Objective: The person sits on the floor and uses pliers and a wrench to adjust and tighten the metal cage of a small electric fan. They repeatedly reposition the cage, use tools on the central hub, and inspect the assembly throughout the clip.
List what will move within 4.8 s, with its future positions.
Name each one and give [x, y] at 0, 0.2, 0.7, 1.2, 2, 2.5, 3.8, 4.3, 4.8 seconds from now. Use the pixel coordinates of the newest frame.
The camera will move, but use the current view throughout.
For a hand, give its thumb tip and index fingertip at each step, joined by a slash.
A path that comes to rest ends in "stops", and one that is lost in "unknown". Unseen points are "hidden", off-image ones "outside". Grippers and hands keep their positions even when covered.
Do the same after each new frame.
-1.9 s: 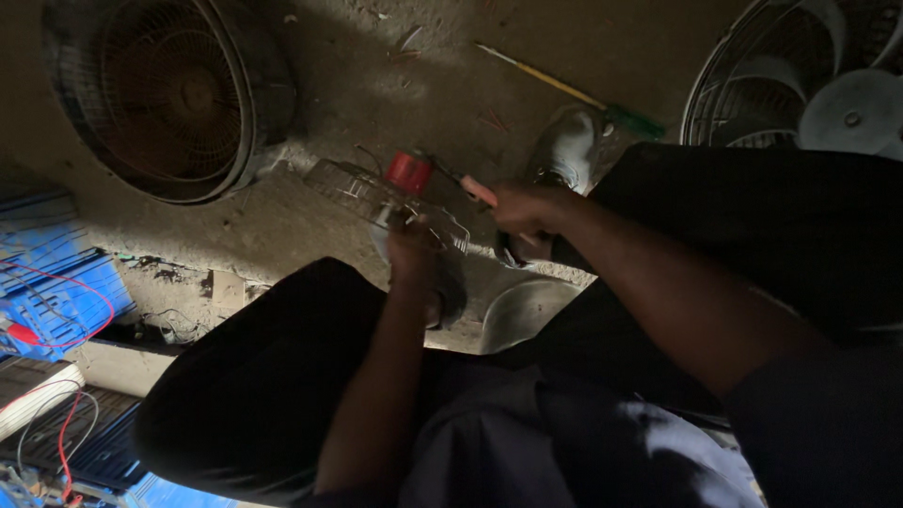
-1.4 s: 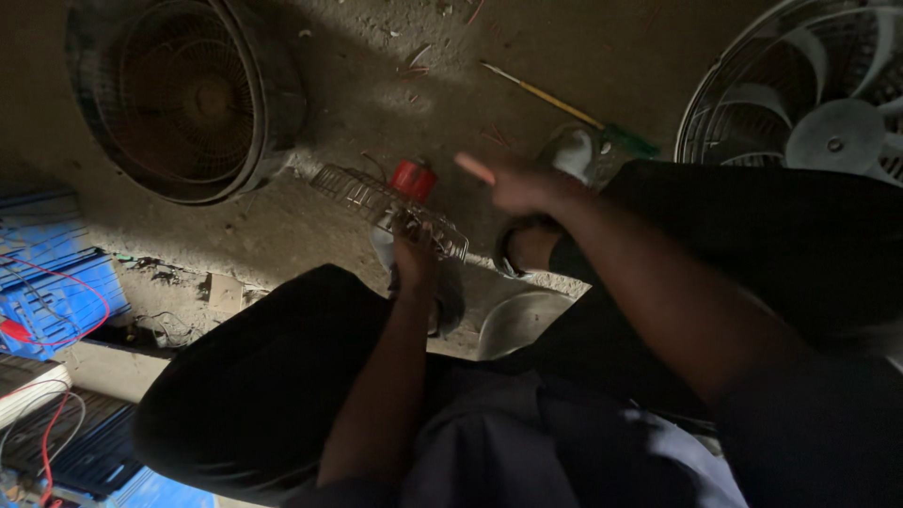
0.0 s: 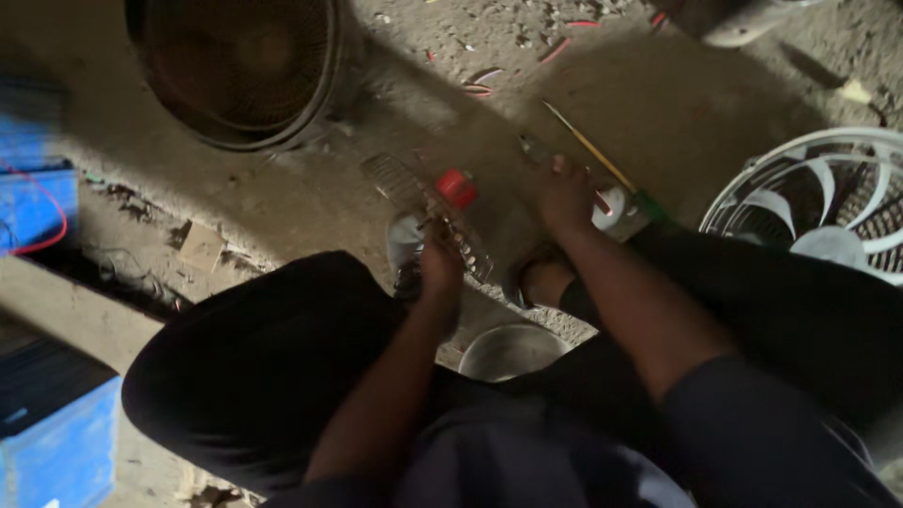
pink-handled pliers: [562, 172] [561, 175] [527, 207] [511, 211] [515, 217] [519, 215] [524, 203] [522, 202] [519, 195]
left hand: [445, 214]/[446, 197] [431, 216]/[446, 205] [443, 219]/[444, 205] [451, 220]/[445, 202] [451, 220]/[448, 207] [461, 217]/[453, 208] [443, 202]/[454, 201] [441, 203]/[452, 202] [464, 211]/[463, 210]
right hand: [528, 169]/[540, 158] [536, 168]/[551, 169] [528, 219]/[525, 213] [533, 235]/[527, 227] [530, 245]/[505, 214] [543, 250]/[517, 210] [524, 235]/[533, 223] [556, 241]/[520, 197] [542, 216]/[523, 195]

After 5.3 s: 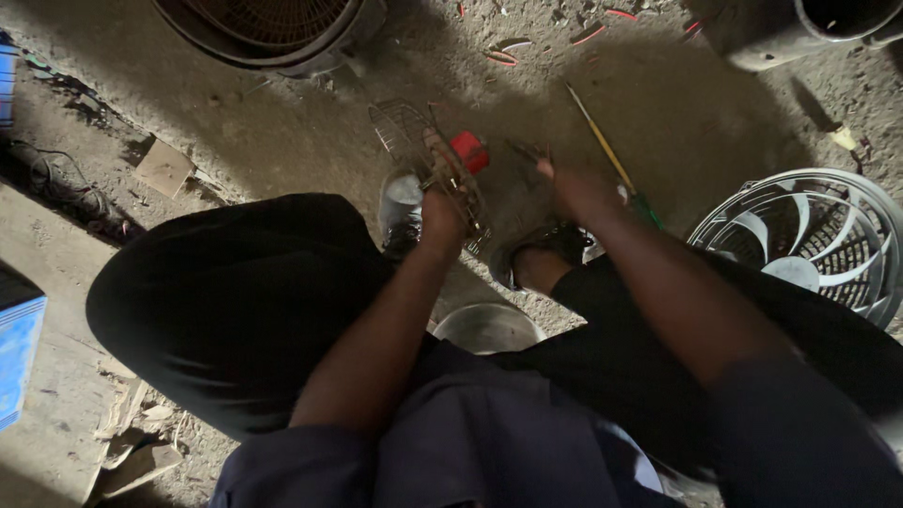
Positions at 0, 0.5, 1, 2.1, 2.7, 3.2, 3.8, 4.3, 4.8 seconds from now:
wire fan cage with red motor: [443, 168] [440, 166] [444, 165] [496, 157] outside outside [426, 9] [372, 49] [497, 98]
pink-handled pliers: [546, 168] [567, 161] [580, 162] hidden [556, 191] stops
small metal wrench: hidden hidden hidden hidden [174, 88] outside hidden hidden outside
left hand: [465, 178]/[467, 172] [437, 156]/[458, 157] [465, 181]/[456, 173] [513, 183]/[492, 143] [163, 221]/[128, 150] outside outside outside outside
right hand: [546, 180]/[550, 165] [559, 164]/[565, 145] [537, 178]/[544, 152] [576, 166]/[595, 133] [831, 218]/outside [764, 109]/[748, 30] [623, 84]/[610, 2] [615, 41]/outside [562, 109]/[564, 60]

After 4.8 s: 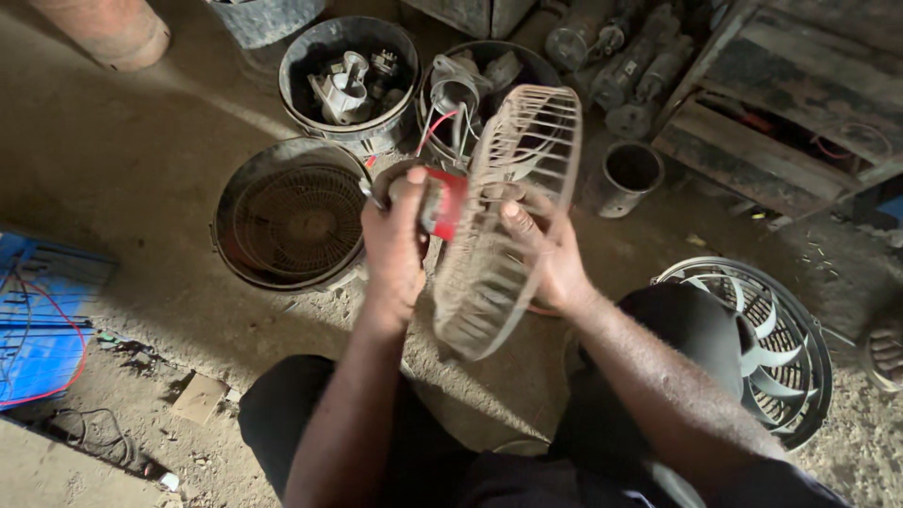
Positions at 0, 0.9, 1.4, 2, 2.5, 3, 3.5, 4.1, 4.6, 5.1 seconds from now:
wire fan cage with red motor: [477, 212] [520, 212] [516, 210] [547, 179] [641, 208] [577, 210] [465, 226] [464, 218] [448, 223] [361, 186]
small metal wrench: [372, 195] [532, 301] [525, 296] [317, 156] [458, 324] [470, 308] stops
left hand: [415, 170]/[419, 162] [574, 286]/[522, 202] [566, 294]/[540, 224] [367, 171]/[373, 163] [464, 313]/[461, 323] [510, 196]/[500, 188] [435, 185]/[445, 180] [417, 180]/[428, 181] [406, 179]/[418, 181] [337, 148]/[367, 152]
right hand: [511, 214]/[503, 197] [540, 191]/[505, 166] [537, 189]/[504, 160] [593, 181]/[547, 172] [687, 194]/[662, 202] [637, 185]/[609, 188] [503, 246]/[495, 224] [495, 223]/[499, 236] [530, 197]/[516, 229] [513, 302]/[515, 284]

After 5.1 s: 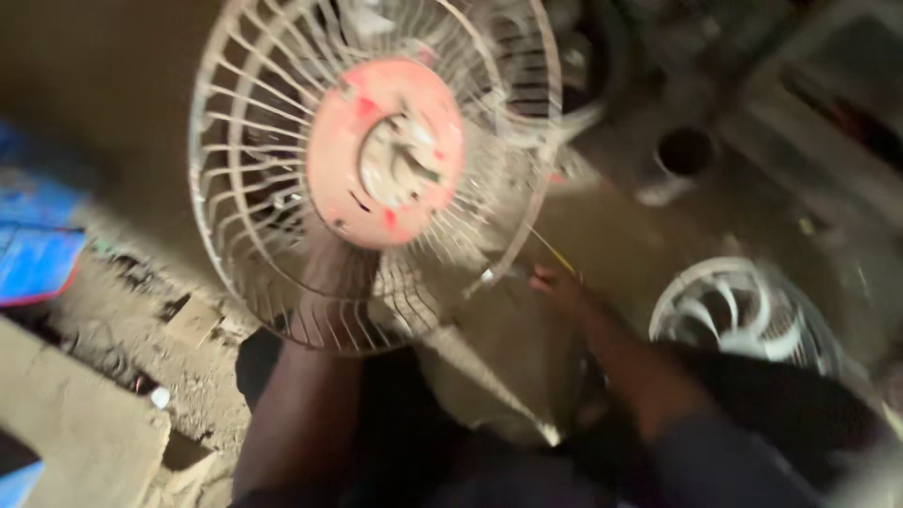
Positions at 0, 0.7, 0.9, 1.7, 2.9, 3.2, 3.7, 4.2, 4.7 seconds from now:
wire fan cage with red motor: [387, 152] [393, 140] [388, 139] [412, 159] [446, 211] [449, 228] [459, 238] [461, 247] [461, 263]
pink-handled pliers: [543, 279] [546, 274] [544, 282] [691, 151] [535, 335] [539, 340] [543, 343] [527, 366] [534, 365]
left hand: [363, 101]/[398, 111] [355, 81]/[392, 88] [346, 73]/[388, 81] [336, 31]/[409, 44] [390, 121]/[439, 122] [401, 144]/[440, 136] [420, 154]/[460, 139] [428, 164]/[459, 150] [449, 175]/[474, 175]
right hand: [526, 284]/[530, 264] [541, 281]/[542, 269] [532, 286]/[528, 276] [646, 214]/[641, 193] [596, 436]/[512, 341] [603, 450]/[512, 358] [605, 446]/[525, 376] [575, 455]/[503, 400] [562, 464]/[491, 428]

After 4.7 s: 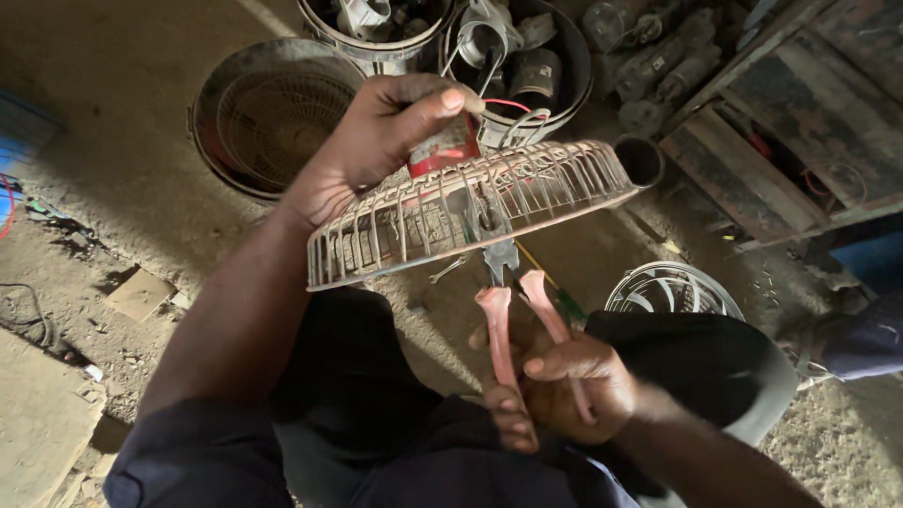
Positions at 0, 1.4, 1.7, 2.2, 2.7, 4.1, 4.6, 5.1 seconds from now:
wire fan cage with red motor: [459, 190] [467, 212] [469, 217] [473, 231] [477, 241] [458, 196] [463, 216] [463, 215]
pink-handled pliers: [514, 296] [491, 311] [487, 313] [489, 323] [490, 333] [489, 302] [484, 319] [481, 323]
left hand: [460, 102]/[476, 114] [470, 149]/[478, 161] [477, 149]/[483, 158] [488, 163]/[495, 166] [494, 169]/[496, 167] [458, 137]/[467, 150] [468, 146]/[480, 148] [474, 148]/[482, 146]
right hand: [541, 364]/[474, 348] [519, 356]/[468, 371] [507, 393]/[466, 382] [508, 425]/[465, 388] [506, 440]/[469, 406] [548, 401]/[438, 369] [527, 420]/[448, 372] [518, 425]/[448, 370]

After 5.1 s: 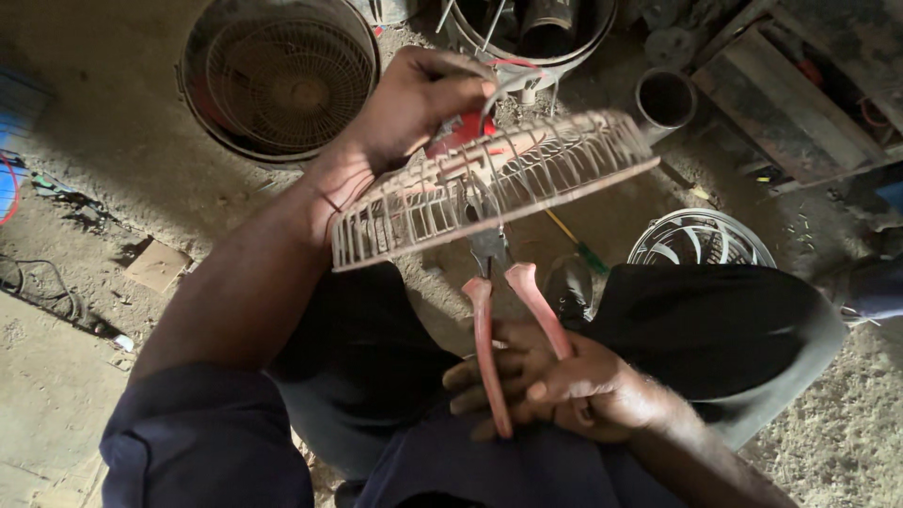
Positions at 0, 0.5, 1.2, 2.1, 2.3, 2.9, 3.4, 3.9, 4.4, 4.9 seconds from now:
wire fan cage with red motor: [477, 169] [476, 157] [483, 166] [491, 184] [484, 175] [472, 165] [463, 149] [394, 49] [406, 58] [404, 61]
pink-handled pliers: [501, 286] [494, 284] [504, 281] [508, 283] [506, 266] [505, 258] [502, 235] [525, 223] [510, 263] [513, 262]
left hand: [486, 92]/[495, 89] [476, 84]/[495, 87] [492, 78]/[502, 77] [505, 97]/[506, 91] [486, 89]/[487, 84] [472, 86]/[473, 82] [454, 65]/[457, 67] outside outside [362, 11]/[381, 9]
right hand: [544, 391]/[468, 335] [514, 337]/[465, 327] [535, 340]/[467, 343] [531, 372]/[491, 340] [521, 346]/[493, 327] [530, 341]/[494, 315] [527, 299]/[508, 288] [532, 267]/[520, 269] [500, 284]/[502, 266] [499, 281]/[498, 242]

